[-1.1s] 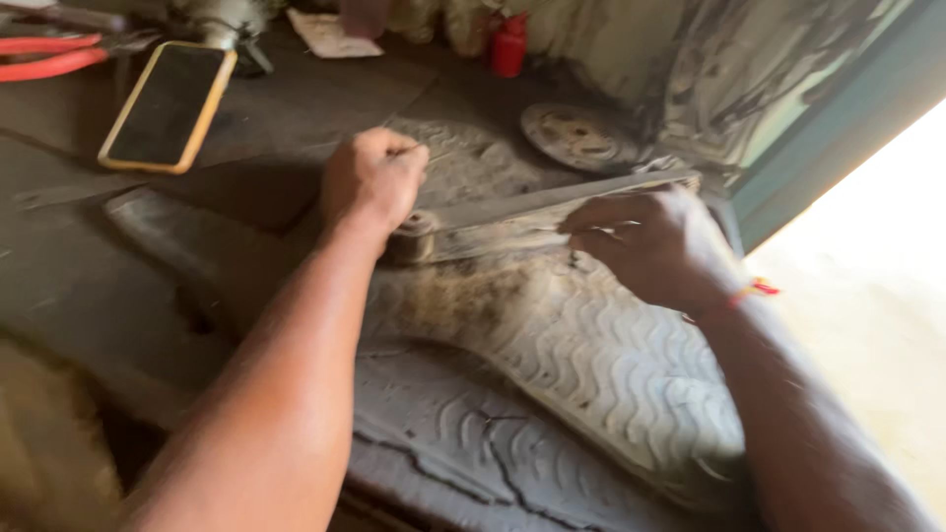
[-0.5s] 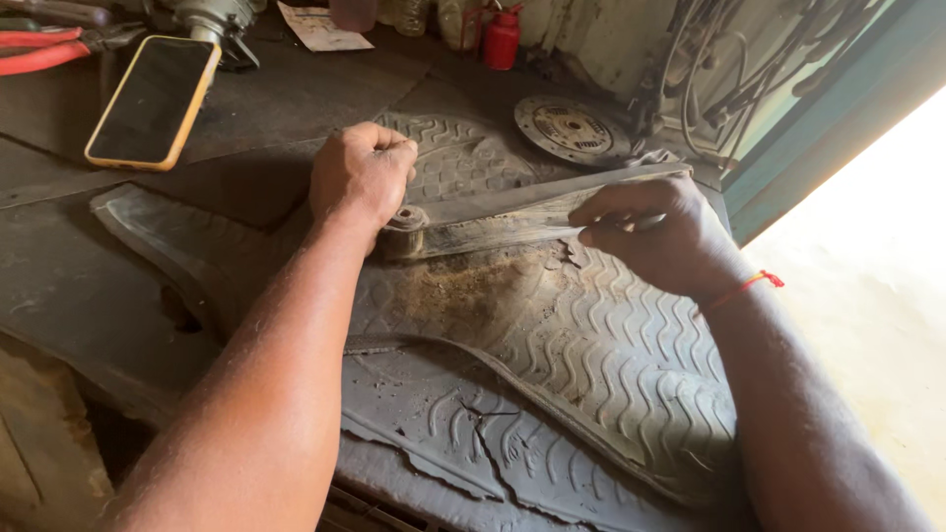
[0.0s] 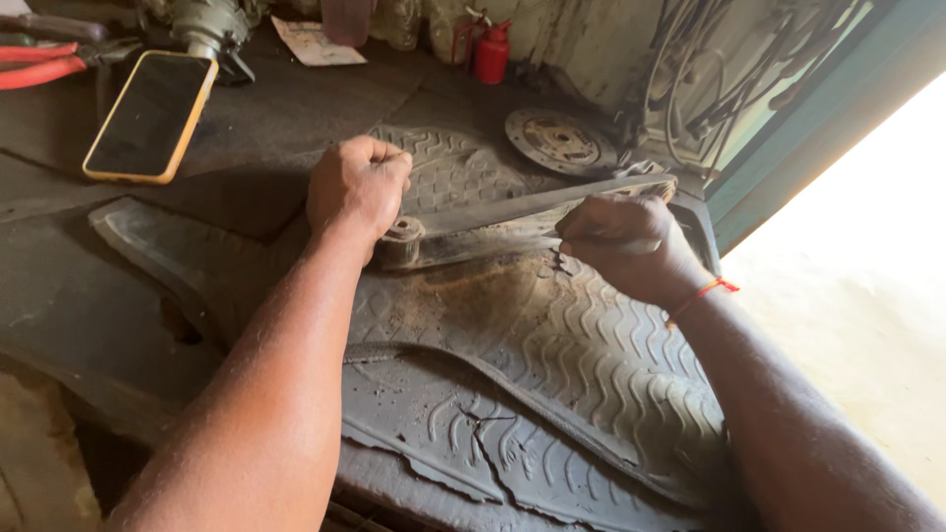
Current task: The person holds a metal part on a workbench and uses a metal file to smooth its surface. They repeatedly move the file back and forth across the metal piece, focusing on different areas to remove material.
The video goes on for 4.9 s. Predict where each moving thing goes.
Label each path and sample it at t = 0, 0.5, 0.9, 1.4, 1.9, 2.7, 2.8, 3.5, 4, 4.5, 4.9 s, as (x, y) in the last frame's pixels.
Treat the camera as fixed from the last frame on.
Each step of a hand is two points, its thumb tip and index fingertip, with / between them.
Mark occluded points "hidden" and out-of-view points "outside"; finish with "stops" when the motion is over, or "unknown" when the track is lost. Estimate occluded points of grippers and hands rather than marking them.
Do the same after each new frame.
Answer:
thin flat metal file: (594, 244) (587, 257) (576, 261) (590, 258) (617, 247) (646, 217) (653, 215) (629, 221) (596, 260) (621, 224) (585, 257)
right hand: (568, 250)/(568, 239) (561, 254)/(557, 239) (544, 259)/(541, 248) (558, 254)/(552, 238) (587, 244)/(583, 228) (616, 195)/(608, 202) (620, 201)/(615, 212) (590, 226)/(595, 212) (565, 260)/(561, 244) (627, 241)/(611, 221) (609, 266)/(601, 250)

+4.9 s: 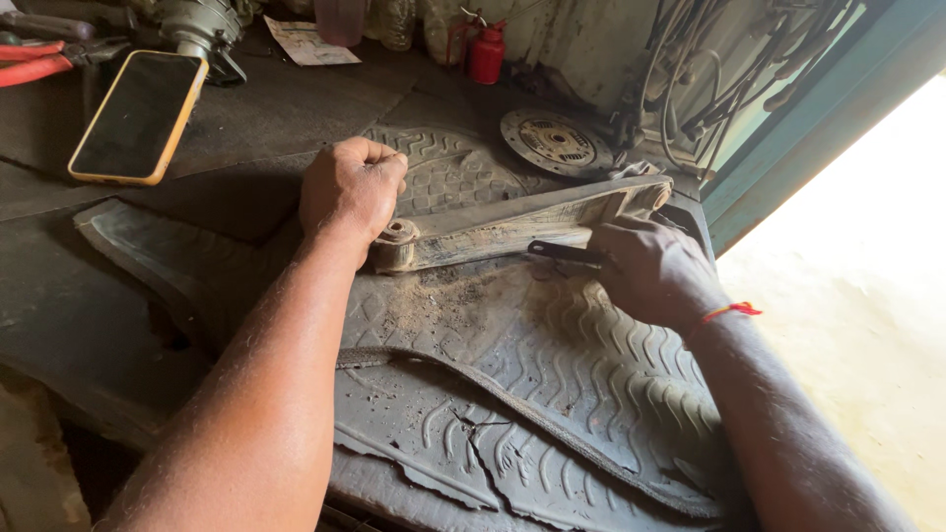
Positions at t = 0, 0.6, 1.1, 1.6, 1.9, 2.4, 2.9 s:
thin flat metal file: (579, 256) (600, 232) (599, 233) (578, 234) (574, 233) stops
left hand: (402, 160)/(399, 172) (411, 164)/(411, 174) (415, 168)/(414, 182) (450, 184)/(441, 196) (457, 192)/(449, 208) (463, 194)/(456, 209) (466, 197)/(455, 208)
right hand: (603, 265)/(595, 249) (610, 240)/(597, 219) (608, 245)/(593, 229) (590, 248)/(569, 232) (585, 248)/(566, 233) (579, 252)/(565, 237) (576, 247)/(568, 236)

